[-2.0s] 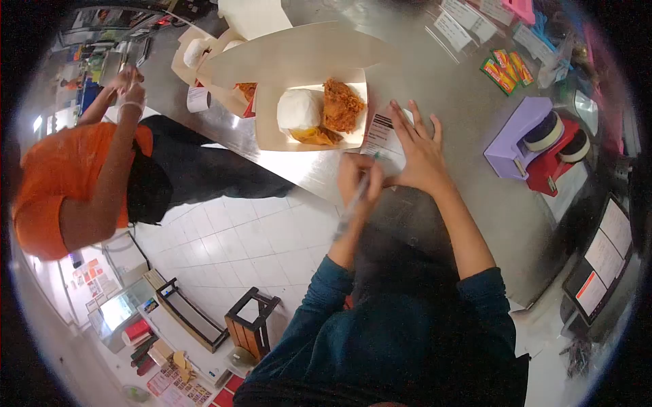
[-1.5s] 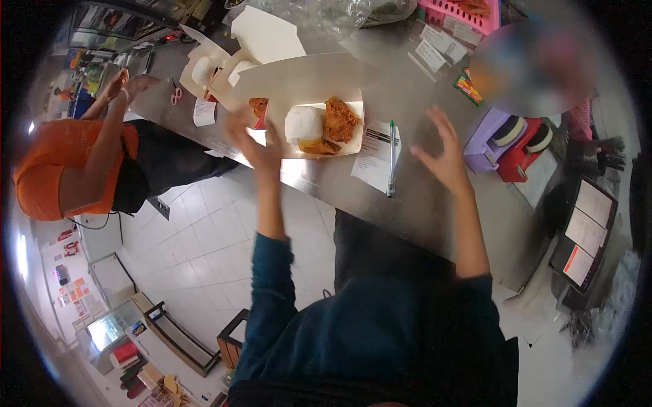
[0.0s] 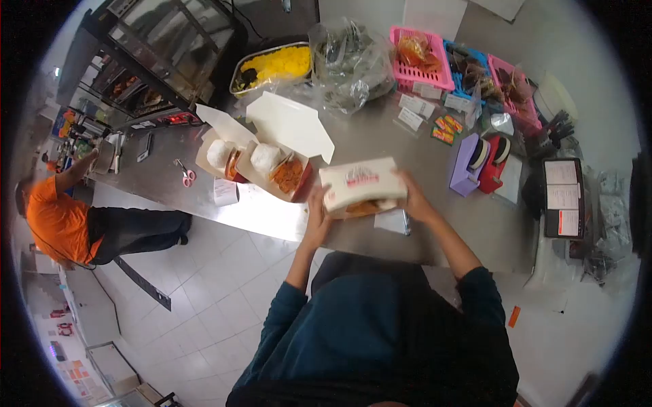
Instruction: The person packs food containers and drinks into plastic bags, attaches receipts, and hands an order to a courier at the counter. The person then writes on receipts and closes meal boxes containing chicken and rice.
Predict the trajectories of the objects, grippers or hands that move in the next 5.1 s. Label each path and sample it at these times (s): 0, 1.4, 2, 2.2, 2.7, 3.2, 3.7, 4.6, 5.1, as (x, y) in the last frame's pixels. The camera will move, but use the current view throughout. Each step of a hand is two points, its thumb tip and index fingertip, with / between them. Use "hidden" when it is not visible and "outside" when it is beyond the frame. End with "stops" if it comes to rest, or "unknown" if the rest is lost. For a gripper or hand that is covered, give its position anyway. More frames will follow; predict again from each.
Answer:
chicken and rice meal box: (363, 188) (354, 183) (353, 184) (354, 183) (347, 172) (347, 172) (347, 172) (385, 172) (466, 221)
white paper receipt: (392, 221) (392, 221) (392, 221) (392, 221) (412, 196) (527, 184) (379, 165) (455, 206) (487, 226)
white paper receipt: (225, 191) (225, 191) (225, 191) (225, 191) (225, 191) (225, 191) (225, 191) (225, 191) (328, 232)
left hand: (334, 211)/(327, 186) (464, 187)/(460, 189) (358, 208)/(357, 197) (359, 207)/(360, 196) (400, 177)/(399, 173) (462, 197)/(458, 195) (375, 204)/(378, 191) (213, 188)/(200, 187) (319, 237)/(320, 229)
right hand: (391, 201)/(393, 172) (378, 210)/(375, 186) (378, 208)/(374, 191) (378, 232)/(374, 222) (428, 193)/(425, 192) (520, 212)/(519, 204) (383, 199)/(373, 185) (385, 199)/(377, 146) (435, 238)/(454, 203)

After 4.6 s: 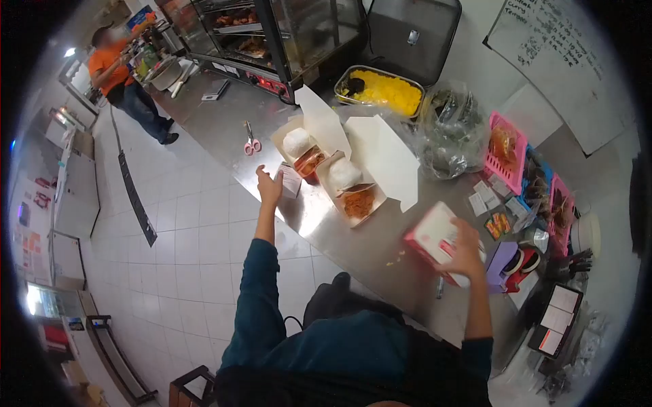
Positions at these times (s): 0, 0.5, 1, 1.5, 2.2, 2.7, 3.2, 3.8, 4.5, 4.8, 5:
chicken and rice meal box: (440, 240) (479, 308) stops
chicken and rice meal box: (350, 189) (350, 189) (350, 189) (350, 189) (350, 189) (350, 189) (350, 189) (350, 189) (350, 189) (350, 191) (366, 193)
white paper receipt: (481, 296) (494, 320) stops
white paper receipt: (288, 181) (373, 269) (453, 322) (470, 312) (487, 369) (472, 390) (398, 264) (392, 244) (400, 241) stops
clear pen with green tip: (441, 284) (441, 284) (443, 271) (394, 273) hidden hidden (346, 245) (349, 253) (382, 253) (352, 242) (383, 235)
left hand: (280, 174)/(267, 165) (364, 271)/(368, 265) (439, 265)/(446, 263) (383, 296)/(393, 292) (394, 361)/(400, 359) (392, 361)/(399, 359) (352, 246)/(360, 256) (374, 248)/(371, 246) (392, 244)/(391, 240) (361, 225)/(356, 222) (390, 230)/(387, 228)
right hand: (437, 267)/(454, 222) (455, 314)/(484, 293) (455, 327)/(460, 324) (467, 321)/(471, 320) (484, 381)/(487, 381) (468, 399)/(476, 397) (397, 276)/(415, 260) (379, 271)/(406, 232) (383, 271)/(409, 233) stops

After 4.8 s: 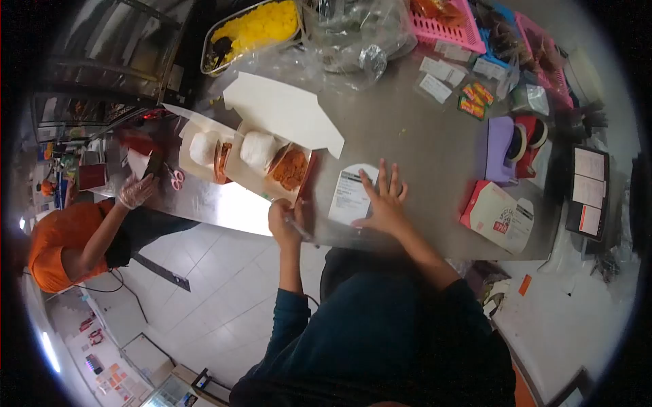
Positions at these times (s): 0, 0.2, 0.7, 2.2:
chicken and rice meal box: (273, 165) (288, 158) (334, 151) (389, 166)
chicken and rice meal box: (208, 153) (208, 153) (212, 153) (253, 184)
white paper receipt: (352, 194) (355, 195) (348, 205) (347, 214)
clear pen with green tip: (298, 228) (326, 203) (235, 192) (343, 209)
left hand: (302, 199)/(292, 202) (335, 187)/(329, 189) (231, 170)/(227, 172) (352, 111)/(346, 106)
right hand: (358, 227)/(362, 172) (358, 227)/(366, 170) (355, 225)/(383, 170) (458, 128)/(462, 121)

